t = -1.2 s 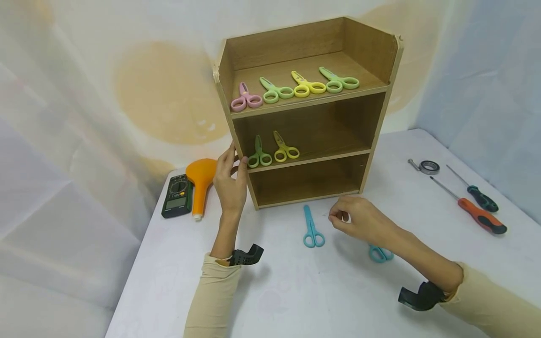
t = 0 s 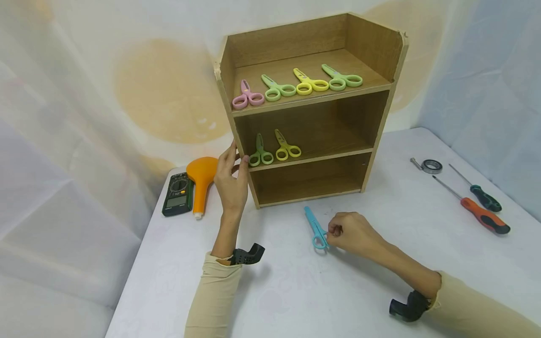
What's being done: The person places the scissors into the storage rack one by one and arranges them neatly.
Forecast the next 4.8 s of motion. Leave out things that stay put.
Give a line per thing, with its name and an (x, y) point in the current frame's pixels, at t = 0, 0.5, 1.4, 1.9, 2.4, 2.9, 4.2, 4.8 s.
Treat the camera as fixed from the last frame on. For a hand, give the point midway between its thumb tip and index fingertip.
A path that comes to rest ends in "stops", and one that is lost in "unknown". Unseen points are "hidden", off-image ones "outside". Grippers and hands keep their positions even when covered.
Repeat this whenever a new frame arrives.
blue safety scissors: (318, 232) (326, 207) (309, 141) stops
blue safety scissors: (375, 239) (375, 239) (375, 239) (375, 239) (375, 239) (375, 239) (378, 241) (366, 210)
right hand: (332, 236) (344, 216) (323, 144) (320, 145) (331, 160) (352, 202) (385, 246) (373, 217)

